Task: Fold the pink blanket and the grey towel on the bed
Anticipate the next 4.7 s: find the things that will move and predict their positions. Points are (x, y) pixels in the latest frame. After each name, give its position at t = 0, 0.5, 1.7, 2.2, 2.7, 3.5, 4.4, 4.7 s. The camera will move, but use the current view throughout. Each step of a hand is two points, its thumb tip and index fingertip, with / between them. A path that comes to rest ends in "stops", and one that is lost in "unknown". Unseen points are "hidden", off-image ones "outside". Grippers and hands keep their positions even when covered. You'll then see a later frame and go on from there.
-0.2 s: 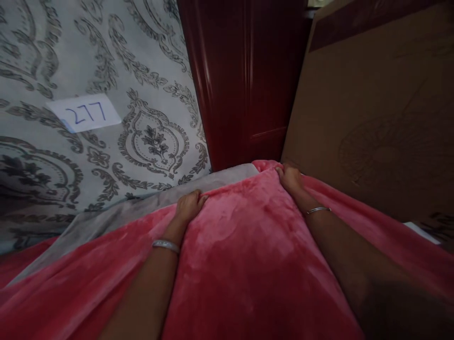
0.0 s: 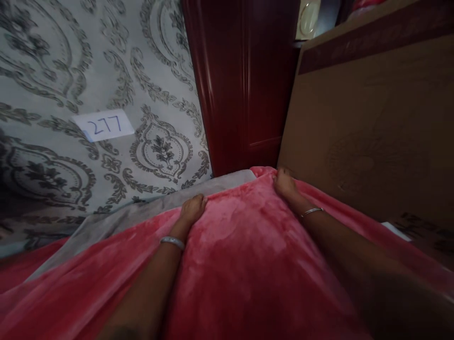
pink fleece blanket: (216, 255) (180, 267) outside outside outside outside outside outside
left hand: (206, 198)/(202, 201) (246, 242)/(245, 221) outside outside outside outside outside outside
right hand: (272, 175)/(274, 170) (282, 211)/(279, 199) unknown

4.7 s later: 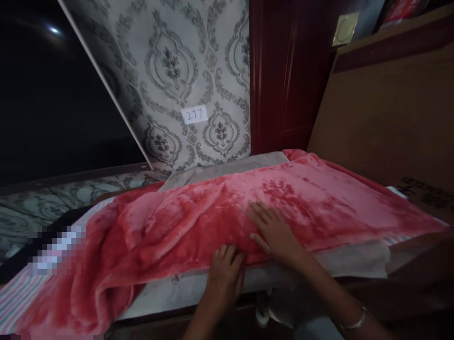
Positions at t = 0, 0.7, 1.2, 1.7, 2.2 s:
left hand: (239, 264)/(247, 257) (177, 196)/(176, 198) (175, 187)/(178, 187) (209, 182)/(210, 173) (236, 202)/(235, 189)
right hand: (252, 235)/(244, 215) (246, 247)/(238, 228) (248, 248)/(239, 226) (245, 245)/(236, 225) (251, 230)/(244, 214)

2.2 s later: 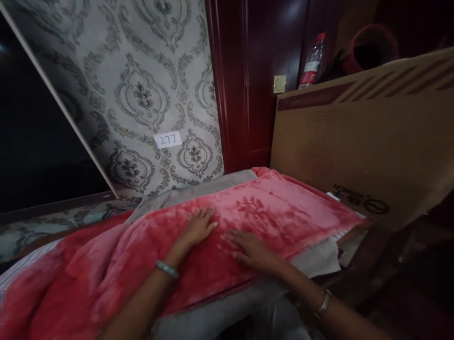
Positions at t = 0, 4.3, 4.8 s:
pink fleece blanket: (199, 250) (191, 256) (187, 261)
left hand: (215, 225)/(214, 211) outside outside

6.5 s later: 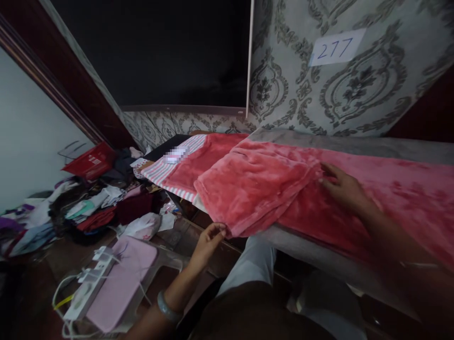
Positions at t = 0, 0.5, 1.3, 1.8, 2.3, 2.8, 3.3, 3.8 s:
pink fleece blanket: (319, 198) (351, 198) (336, 200) (337, 204) (343, 201) (336, 199) (325, 199) (332, 183)
left hand: (227, 231)/(225, 229) (237, 221)/(236, 218) (219, 223)/(219, 215) (226, 235)/(224, 224) (224, 241)/(220, 230) (221, 236)/(209, 225) (231, 233)/(229, 232) (203, 172)/(201, 176)
right hand: (316, 180)/(316, 165) (301, 176)/(298, 165) (319, 157)/(309, 149) (318, 173)/(310, 169) (321, 177)/(310, 170) (323, 169)/(312, 164) (312, 177)/(309, 167) (321, 81)/(318, 59)

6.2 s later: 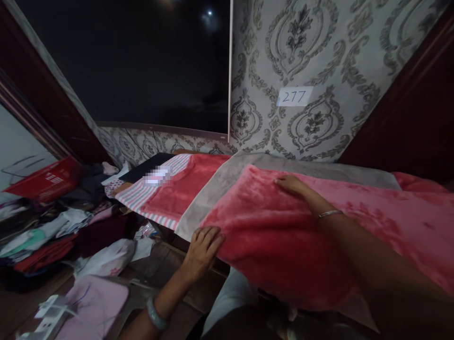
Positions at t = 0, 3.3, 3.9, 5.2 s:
pink fleece blanket: (312, 236) (352, 245) (348, 244) (337, 238)
left hand: (212, 247)/(225, 237) (257, 264)/(258, 258) (245, 233)/(246, 231) (219, 216)/(223, 207)

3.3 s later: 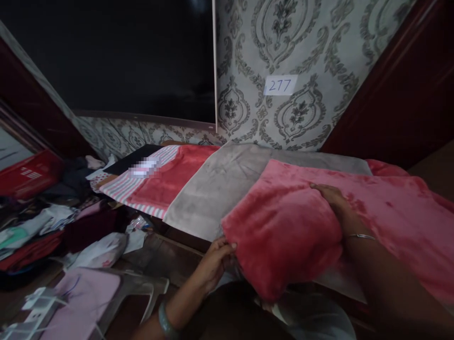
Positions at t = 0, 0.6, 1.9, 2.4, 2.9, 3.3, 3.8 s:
pink fleece blanket: (319, 222) (318, 222) (309, 218) (312, 218) (318, 217) (318, 220) (325, 222)
left hand: (238, 244)/(240, 240) (230, 218)/(231, 217) (205, 204)/(209, 195) (203, 211)/(204, 200) (235, 239)/(233, 236) (264, 278)/(260, 268) (250, 269)/(239, 261)

